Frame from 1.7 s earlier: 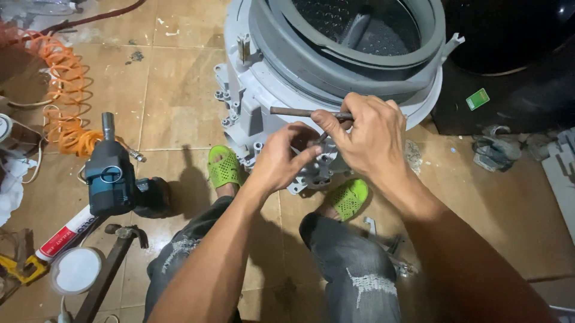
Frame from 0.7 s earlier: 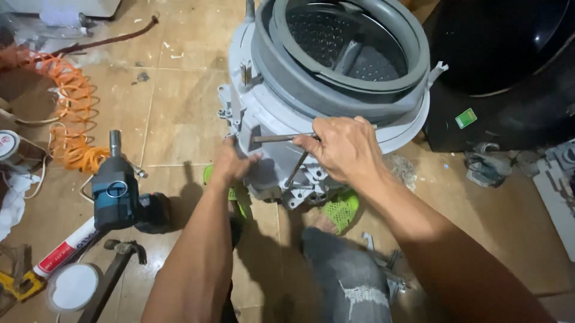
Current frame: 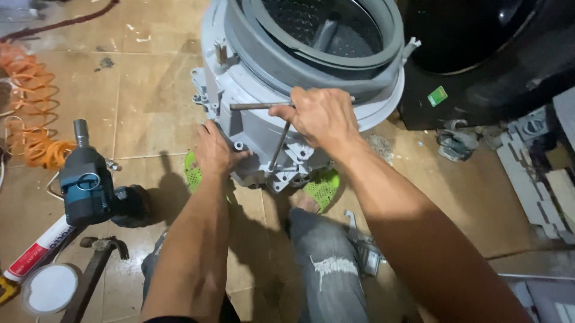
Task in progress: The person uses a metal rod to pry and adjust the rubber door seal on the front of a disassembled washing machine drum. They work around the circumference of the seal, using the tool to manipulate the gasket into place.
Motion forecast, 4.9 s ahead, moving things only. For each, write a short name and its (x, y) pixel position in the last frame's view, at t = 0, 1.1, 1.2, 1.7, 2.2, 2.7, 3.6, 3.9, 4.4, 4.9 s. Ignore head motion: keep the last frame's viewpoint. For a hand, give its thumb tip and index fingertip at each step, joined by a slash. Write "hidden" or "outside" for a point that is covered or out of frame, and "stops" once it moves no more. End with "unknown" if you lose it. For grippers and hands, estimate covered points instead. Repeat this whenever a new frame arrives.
metal T-handle socket wrench: (286, 111) (311, 118) (306, 115) (301, 109) (293, 104) (273, 99) (276, 95) (281, 97) (344, 117) (351, 127)
gray washing machine drum with rubber seal: (304, 72) (302, 83) (302, 83) (296, 79) (293, 79) (295, 77) (292, 76) (292, 79) (299, 82) (295, 96)
left hand: (249, 156)/(215, 130) (253, 119)/(233, 120) (264, 121)/(236, 118) (277, 146)/(239, 119) (281, 141)/(239, 119) (276, 140)/(239, 120) (271, 137)/(231, 113) (281, 146)/(240, 121) (308, 168)/(291, 135) (307, 146)/(313, 133)
right hand: (269, 113)/(303, 110) (304, 112)/(335, 124) (297, 109)/(325, 122) (294, 97)/(322, 112) (282, 95)/(313, 109) (266, 98)/(302, 110) (274, 90)/(303, 111) (278, 93)/(308, 111) (346, 117)/(371, 120) (344, 131)/(379, 124)

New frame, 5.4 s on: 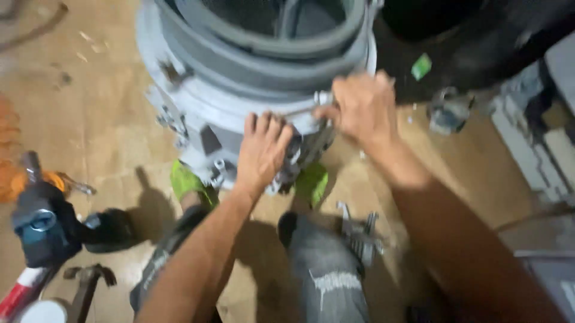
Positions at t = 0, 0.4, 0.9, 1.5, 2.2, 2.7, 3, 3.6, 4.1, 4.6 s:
metal T-handle socket wrench: (314, 109) (327, 110) (312, 102) (263, 109) (235, 124) (258, 142) (244, 127) (233, 122) (220, 120) (219, 114)
gray washing machine drum with rubber seal: (261, 72) (259, 58) (254, 70) (244, 72) (244, 72) (243, 66) (248, 68) (230, 72) (238, 75) (244, 82)
left hand: (286, 136)/(287, 127) (295, 155)/(280, 131) (239, 161)/(218, 123) (267, 160)/(256, 141) (251, 143)/(233, 138) (202, 127)/(164, 104) (205, 122)/(169, 108) (209, 115)/(160, 106) (212, 111)/(165, 107) (218, 111)/(168, 108)
right hand: (311, 119)/(344, 100) (326, 111)/(356, 109) (304, 100)/(340, 105) (250, 109)/(287, 113) (220, 132)/(257, 116) (257, 163)/(274, 129) (241, 148)/(261, 113) (223, 150)/(251, 105) (209, 144)/(238, 97) (201, 133)/(247, 104)

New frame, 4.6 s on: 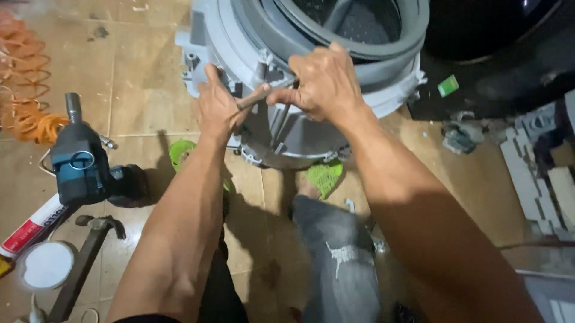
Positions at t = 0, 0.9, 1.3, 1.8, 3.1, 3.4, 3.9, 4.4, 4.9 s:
metal T-handle socket wrench: (280, 88) (335, 69) (387, 98) (368, 106) (374, 91) (375, 94) (356, 91) (375, 83) (360, 97)
gray washing machine drum with rubber seal: (305, 61) (304, 49) (307, 55) (316, 62) stops
left hand: (268, 86)/(218, 76) (264, 86)/(218, 67) (226, 68)/(185, 58) (221, 129)/(219, 132) (244, 131)/(236, 133) (241, 131)/(237, 132) (241, 135)/(233, 134) (242, 134)/(233, 133) (247, 136)/(235, 129)
right hand: (263, 104)/(307, 84) (322, 78)/(361, 70) (374, 100)/(414, 110) (354, 106)/(392, 119) (371, 78)/(396, 108) (371, 83)/(393, 111) (351, 84)/(383, 110) (381, 81)/(391, 109) (365, 101)/(368, 125)

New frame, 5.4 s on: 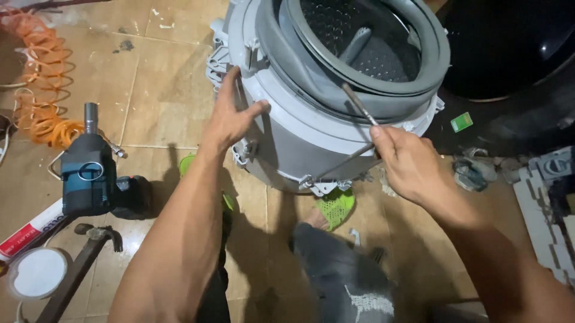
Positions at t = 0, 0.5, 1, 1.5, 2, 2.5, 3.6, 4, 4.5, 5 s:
metal T-handle socket wrench: (374, 126) (390, 122) (387, 125) (383, 124) (394, 130) (396, 128) (380, 124) (384, 131) (389, 132) (394, 131)
left hand: (265, 100)/(237, 66) (278, 100)/(260, 97) (284, 94)/(264, 72) (362, 98)/(362, 96) (375, 106)/(348, 110) (360, 90)/(383, 105) (344, 87)/(369, 116) (347, 90)/(372, 121) (354, 89)/(379, 125) (364, 103)/(361, 130)
right hand: (375, 131)/(372, 149) (391, 126)/(407, 144) (392, 127)/(407, 154) (390, 129)/(395, 161) (402, 135)/(407, 166) (409, 131)/(408, 164) (395, 125)/(382, 156) (394, 132)/(399, 173) (403, 130)/(405, 183) (401, 134)/(402, 164)

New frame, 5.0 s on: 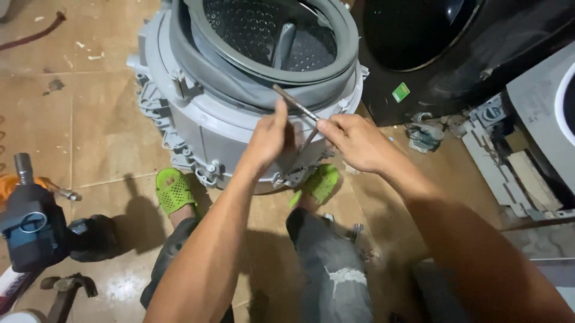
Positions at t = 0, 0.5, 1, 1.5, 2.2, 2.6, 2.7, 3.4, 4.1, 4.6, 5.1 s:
metal T-handle socket wrench: (314, 120) (342, 107) (381, 122) (349, 128) (311, 121) (296, 121) (296, 124) (295, 119) (297, 116) (299, 112) (307, 119)
left hand: (282, 100)/(294, 124) (270, 149)/(259, 138) (257, 149)/(225, 130) (221, 140)/(194, 114) (241, 113)/(229, 94) (262, 116)/(261, 102) (281, 132)/(279, 117) (256, 106)/(260, 114) (258, 97)/(259, 103) (261, 91)/(258, 100) (264, 101)/(261, 103)
right hand: (319, 122)/(331, 148) (329, 119)/(340, 121) (376, 130)/(385, 139) (343, 139)/(350, 139) (312, 131)/(320, 133) (304, 130)/(315, 134) (306, 131)/(320, 131) (305, 116)/(324, 135) (303, 114)/(325, 136) (306, 110)/(325, 136) (312, 117)/(333, 136)

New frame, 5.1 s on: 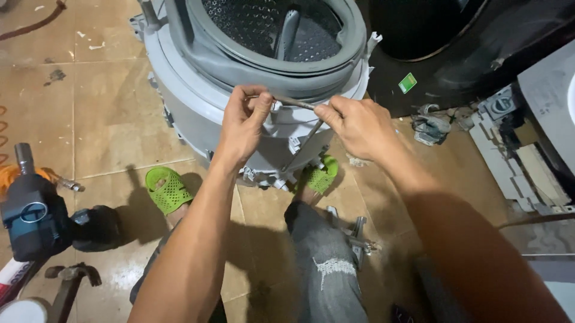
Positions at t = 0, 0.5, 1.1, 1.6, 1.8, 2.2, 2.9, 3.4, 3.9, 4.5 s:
metal T-handle socket wrench: (313, 109) (308, 100) (319, 105) (371, 104) (370, 110) (318, 129) (286, 121) (297, 130) (278, 109) (295, 125)
gray washing machine drum with rubber seal: (259, 79) (259, 79) (257, 78) (261, 79) (259, 78) (263, 84) (244, 89) stops
left hand: (268, 90)/(265, 93) (270, 84)/(257, 90) (294, 121)/(272, 98) (264, 109)/(246, 92) (242, 104)/(218, 88) (193, 80)/(179, 85) (254, 114)/(254, 109) (277, 150)/(271, 132) (258, 117)/(237, 77) (275, 135)/(271, 120)
right hand: (318, 107)/(339, 126) (316, 99)/(338, 123) (322, 104)/(344, 125) (379, 104)/(395, 127) (377, 110)/(389, 132) (320, 131)/(336, 142) (289, 125)/(312, 129) (302, 123)/(325, 133) (285, 105)/(310, 136) (302, 122)/(330, 135)

